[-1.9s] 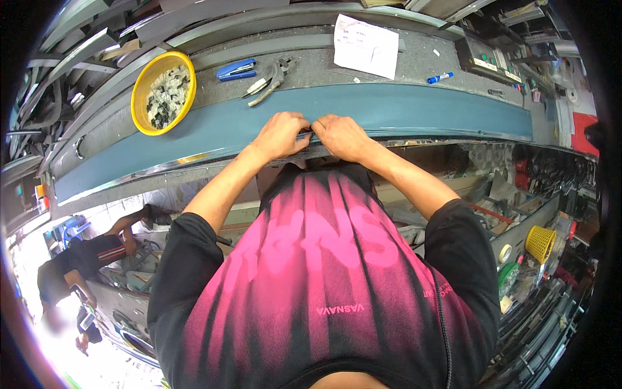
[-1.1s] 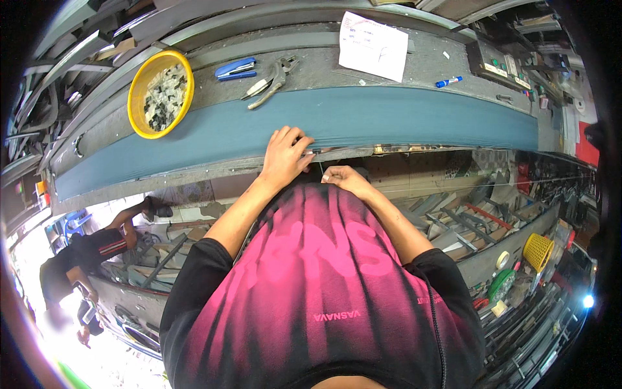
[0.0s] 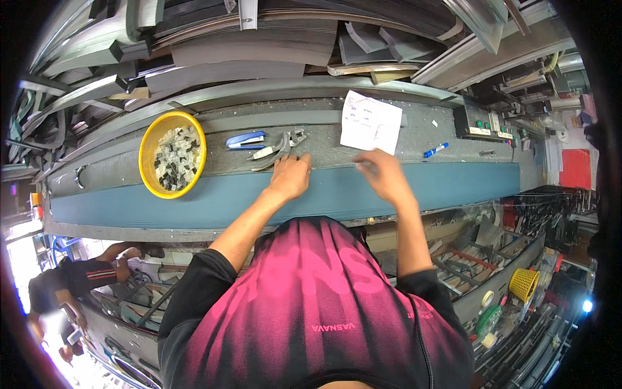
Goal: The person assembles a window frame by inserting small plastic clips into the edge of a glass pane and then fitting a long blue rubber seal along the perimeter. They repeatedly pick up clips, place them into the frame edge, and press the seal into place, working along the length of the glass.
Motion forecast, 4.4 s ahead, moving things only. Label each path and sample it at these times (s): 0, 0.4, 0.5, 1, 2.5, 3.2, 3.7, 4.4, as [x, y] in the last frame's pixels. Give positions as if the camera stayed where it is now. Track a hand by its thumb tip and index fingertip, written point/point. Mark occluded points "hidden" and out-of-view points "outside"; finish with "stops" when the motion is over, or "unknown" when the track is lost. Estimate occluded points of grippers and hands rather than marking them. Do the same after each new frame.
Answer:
right hand: [364, 174]/[362, 166] [319, 168]/[315, 161] [319, 169]/[314, 163] [317, 169]/[318, 164] [317, 165]/[317, 159] stops

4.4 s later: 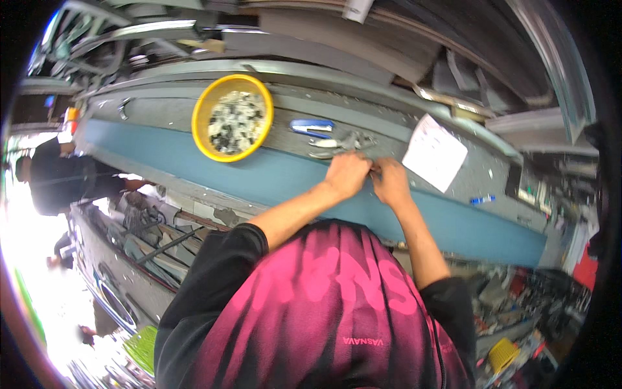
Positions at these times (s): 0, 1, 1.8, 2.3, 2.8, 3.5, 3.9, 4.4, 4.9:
yellow bowl of plastic clips: [232, 118] [193, 103] stops
long thin wire strands: hidden hidden hidden [318, 212] [318, 212] [313, 206] [344, 221] [256, 195] [297, 213]
left hand: [363, 174]/[364, 167] [197, 132]/[202, 130] [216, 151]/[218, 144] [269, 213]/[261, 199] [277, 219]/[276, 205] [280, 213]/[281, 205] [293, 222]/[290, 215] [299, 224]/[297, 220] [299, 233]/[298, 231]
right hand: [373, 175]/[374, 166] [387, 184]/[386, 180] [384, 192]/[384, 188] [341, 229]/[342, 224] [368, 245]/[374, 237] [348, 235]/[355, 232] [393, 255]/[397, 253] [408, 244]/[417, 233] [307, 244]/[303, 218]

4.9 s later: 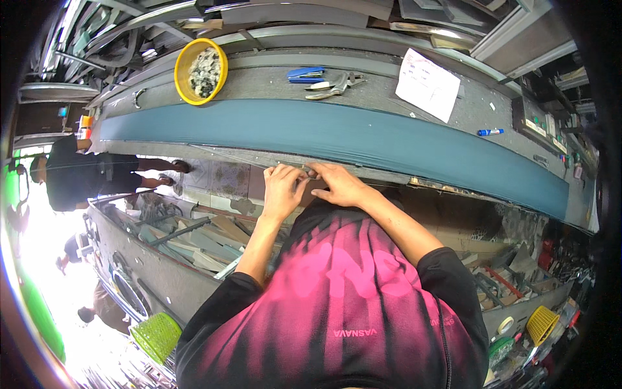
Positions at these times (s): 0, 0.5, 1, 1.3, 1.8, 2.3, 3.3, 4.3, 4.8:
long thin wire strands: [305, 172] [337, 185] [339, 185] [372, 199] [412, 191] [428, 177] [426, 186] [419, 183] [403, 179]
left hand: [305, 181]/[304, 178] [313, 182]/[313, 173] [326, 180]/[327, 173] [349, 187]/[350, 181] [386, 185]/[384, 180] [391, 165]/[387, 168] [412, 184]/[409, 174] stops
right hand: [314, 191]/[308, 165] [363, 193]/[365, 190] [354, 195]/[360, 193] [402, 214]/[412, 219] [455, 215]/[463, 204] [489, 193]/[481, 195] [473, 200]/[471, 200] [466, 201]/[464, 199] [444, 189]/[439, 180]

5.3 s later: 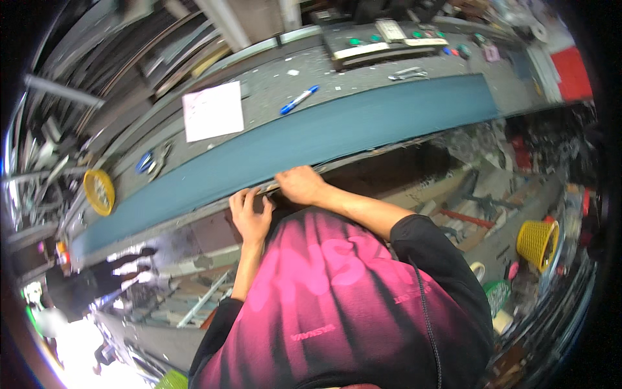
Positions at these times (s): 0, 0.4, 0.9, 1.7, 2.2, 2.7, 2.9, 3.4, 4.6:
long thin wire strands: [269, 189] [314, 174] [359, 151] [374, 145] [360, 88] [388, 48] [392, 48] [482, 71] [537, 65]
left hand: [264, 198]/[256, 188] [296, 188]/[291, 186] [335, 157]/[330, 162] [402, 135]/[393, 137] [400, 95]/[401, 61] [480, 68]/[470, 32] [488, 68]/[477, 33] [485, 78]/[478, 48] [543, 82]/[509, 9]
right hand: [284, 185]/[284, 179] [338, 167]/[340, 158] [383, 138]/[382, 142] [320, 158]/[325, 156] [451, 130]/[451, 127] [477, 120]/[481, 121] [473, 121]/[476, 122] [466, 117]/[471, 121] [551, 183]/[556, 161]

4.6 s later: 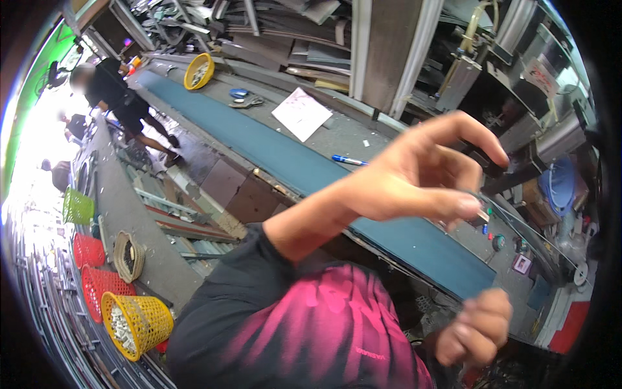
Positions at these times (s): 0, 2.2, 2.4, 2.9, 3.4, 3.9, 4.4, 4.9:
long thin wire strands: [491, 216] [314, 140] [251, 93] [192, 80] [168, 88] [160, 88] [151, 70] [143, 66]
left hand: [470, 215]/[489, 155] [267, 141]/[261, 155] [232, 124]/[229, 135] [203, 107]/[203, 119] [188, 104]/[189, 115] [170, 90]/[171, 99] [165, 79]/[165, 87] [152, 73]/[154, 81]
right hand: [440, 347]/[461, 329] [409, 58]/[391, 82] [307, 7]/[296, 33] [186, 16]/[188, 31] [145, 51]/[152, 59] [142, 84]/[149, 82] [132, 53]/[138, 55] [126, 46]/[133, 47]

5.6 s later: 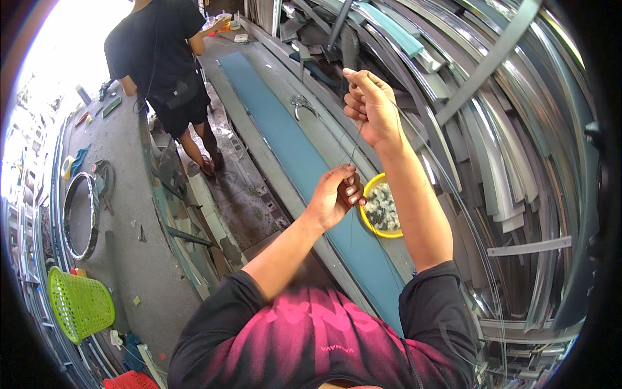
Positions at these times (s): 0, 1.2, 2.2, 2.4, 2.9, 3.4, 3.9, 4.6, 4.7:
long thin wire strands: [355, 148] [330, 68] [253, 47] [241, 49] [218, 46] [232, 18] [370, 35] [437, 257] [439, 262]
left hand: [351, 164]/[345, 182] [266, 97]/[262, 112] [229, 71]/[227, 81] [224, 69]/[222, 76] [201, 65]/[200, 70] [201, 66]/[200, 72] [311, 56]/[317, 25] [330, 77]/[315, 71] [325, 86]/[312, 78]
right hand: [346, 72]/[364, 88] [424, 6]/[422, 20] [274, 0]/[283, 13] [251, 14]/[265, 24] [223, 21]/[234, 32] outside/[253, 9] [363, 27]/[354, 37] [454, 274]/[452, 262] [456, 279]/[454, 272]

